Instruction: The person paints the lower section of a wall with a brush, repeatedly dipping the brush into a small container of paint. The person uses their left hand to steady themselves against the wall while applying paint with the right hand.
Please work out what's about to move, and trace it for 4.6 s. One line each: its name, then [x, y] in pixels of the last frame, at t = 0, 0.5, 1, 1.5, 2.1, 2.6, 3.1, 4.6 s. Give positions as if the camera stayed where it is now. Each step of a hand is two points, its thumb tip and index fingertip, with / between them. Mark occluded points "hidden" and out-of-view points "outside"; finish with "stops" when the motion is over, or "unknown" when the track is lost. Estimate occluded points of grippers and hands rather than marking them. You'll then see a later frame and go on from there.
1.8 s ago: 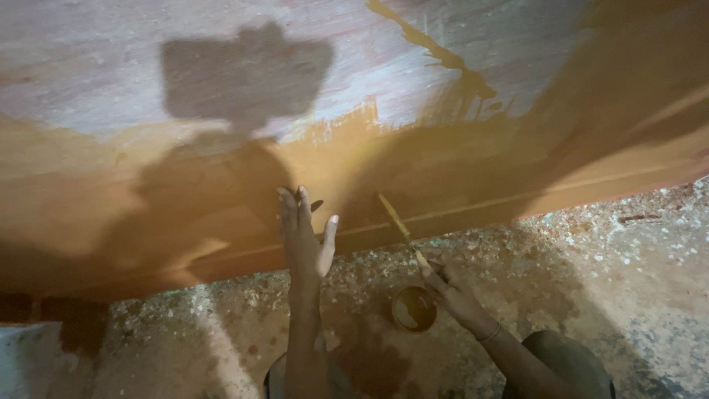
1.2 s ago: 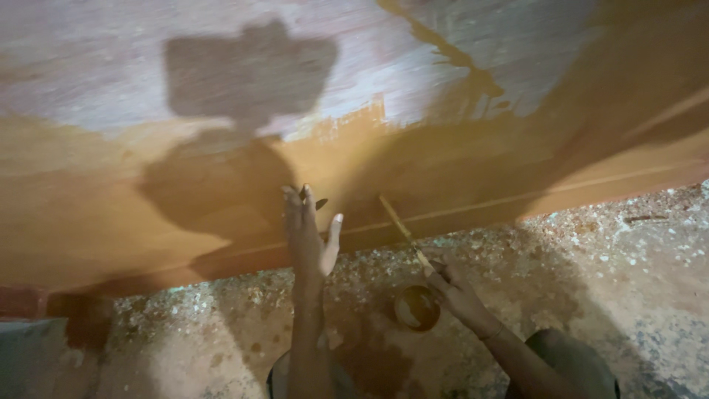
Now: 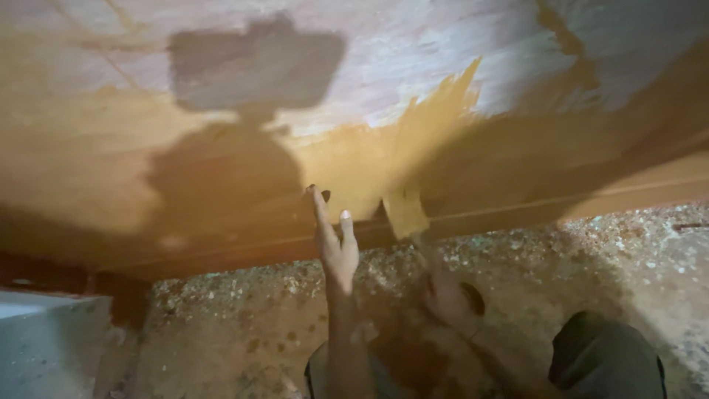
flat paintbrush: [411, 226] [397, 193] [364, 219] [361, 208] [355, 241] [425, 167] [389, 216] [478, 176]
left hand: [345, 213]/[311, 187] [334, 216]/[308, 191] [292, 223]/[283, 198] [294, 220]/[284, 196] [283, 226]/[272, 206] [336, 212]/[318, 187] stops
right hand: [421, 281]/[429, 246] [427, 232]/[414, 210] [377, 257]/[374, 234] [386, 234]/[375, 224] [375, 279]/[368, 257] [460, 221]/[448, 203] [405, 264]/[401, 231] [518, 219]/[506, 197]

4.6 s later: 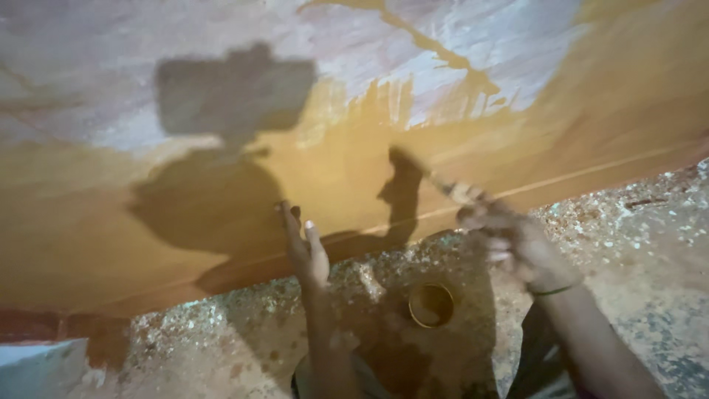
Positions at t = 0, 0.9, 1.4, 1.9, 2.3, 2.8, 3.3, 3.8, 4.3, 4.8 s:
flat paintbrush: [432, 178] [430, 212] [425, 115] [453, 213] [565, 18] [458, 239] [668, 8] [549, 171] [410, 222] [623, 158]
left hand: [307, 223]/[283, 202] [345, 225]/[313, 200] [327, 225]/[298, 207] [348, 210]/[326, 190] [389, 206]/[363, 182] [405, 199]/[358, 180] [403, 202]/[358, 181] [386, 197]/[350, 172] [369, 211]/[336, 190] [375, 212]/[348, 185]
right hand: [471, 215]/[459, 196] [461, 253]/[450, 223] [440, 193]/[436, 148] [476, 249]/[466, 227] [571, 130]/[569, 80] [480, 260]/[471, 246] [668, 142]/[685, 83] [553, 217]/[547, 215] [441, 244]/[430, 234] [597, 191]/[610, 179]

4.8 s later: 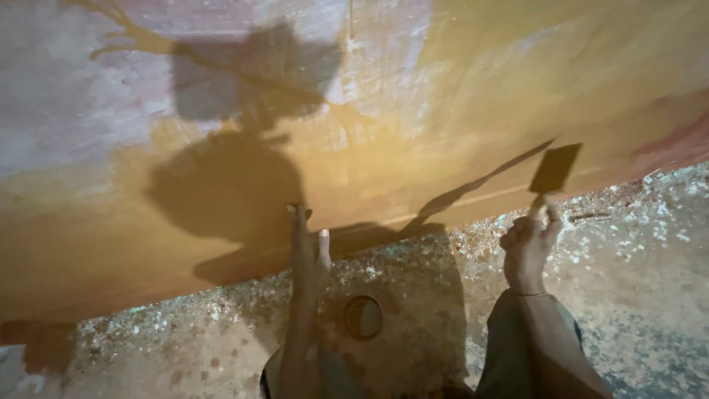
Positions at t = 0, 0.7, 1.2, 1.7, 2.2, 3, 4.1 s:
flat paintbrush: [548, 184] [485, 204] [365, 250] [467, 220] [384, 251] [360, 250] [361, 246]
right hand: [527, 214]/[539, 202] [473, 232]/[486, 216] [384, 276]/[382, 251] [455, 241]/[467, 230] [387, 274]/[390, 253] [387, 276]/[379, 260] [403, 264]/[398, 249]

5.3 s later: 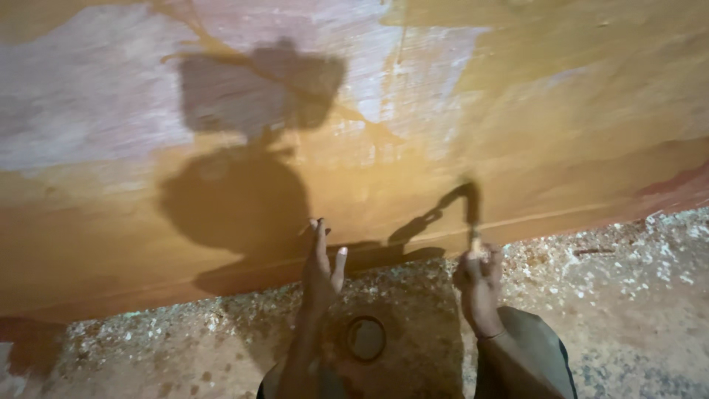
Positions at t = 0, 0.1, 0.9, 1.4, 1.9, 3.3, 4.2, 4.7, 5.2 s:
flat paintbrush: [474, 222] [514, 211] [390, 248] [493, 212] [393, 255] [374, 152] [452, 131] [439, 234] [476, 167]
left hand: [341, 247]/[319, 220] [344, 248]/[321, 219] [341, 246]/[317, 219] [341, 245]/[317, 217] [340, 247]/[313, 219] [320, 247]/[306, 222] [341, 253]/[321, 224] stops
right hand: [470, 252]/[477, 239] [487, 256]/[508, 237] [409, 287]/[413, 270] [479, 250]/[495, 231] [409, 289]/[413, 264] [398, 241]/[390, 206] [469, 217]/[465, 195] [455, 269]/[450, 251] [484, 226]/[481, 200]

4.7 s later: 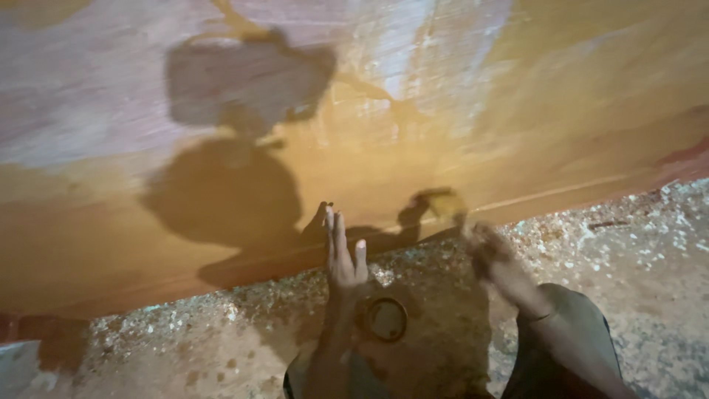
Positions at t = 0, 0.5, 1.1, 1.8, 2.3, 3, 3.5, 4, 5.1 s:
flat paintbrush: [453, 214] [491, 141] [539, 135] [510, 214] [423, 239] [428, 233] [411, 234] [560, 217] [401, 229]
left hand: [360, 241]/[337, 213] [358, 242]/[337, 214] [358, 243]/[338, 216] [352, 247]/[331, 216] [351, 245]/[330, 215] [347, 244]/[328, 215] [350, 241]/[331, 214] [346, 243]/[328, 216] [336, 240]/[316, 214]
right hand: [472, 247]/[465, 230] [501, 201]/[498, 175] [577, 207]/[581, 167] [507, 240]/[510, 233] [435, 259]/[429, 262] [437, 256]/[436, 249] [435, 267]/[444, 252] [540, 237]/[550, 235] [420, 266]/[422, 245]

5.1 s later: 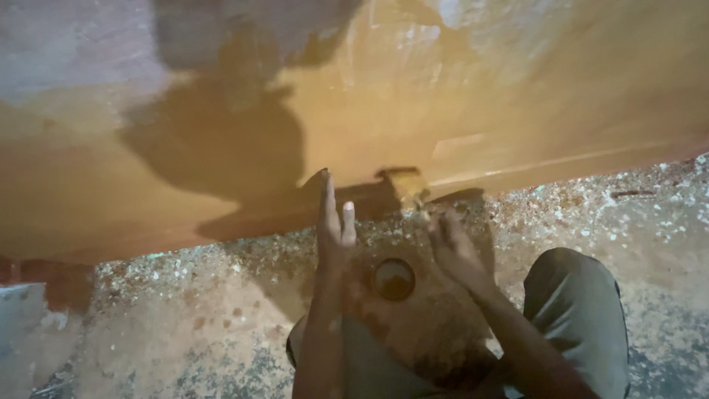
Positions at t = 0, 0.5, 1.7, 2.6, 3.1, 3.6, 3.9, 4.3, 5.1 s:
flat paintbrush: [413, 196] [387, 223] [412, 281] [420, 286] [417, 286] [420, 170] [625, 158] [393, 197] [420, 198]
left hand: [346, 203]/[327, 174] [347, 203]/[329, 176] [343, 204]/[321, 173] [345, 201]/[324, 175] [348, 203]/[325, 176] [327, 199]/[309, 175] [336, 198]/[315, 173] [313, 201]/[302, 176] [321, 201]/[305, 178]
right hand: [430, 235]/[434, 214] [395, 257]/[392, 237] [451, 302]/[436, 282] [455, 307]/[438, 293] [455, 311]/[442, 293] [456, 211]/[446, 193] [609, 207]/[621, 186] [410, 236]/[408, 222] [452, 234]/[456, 219]

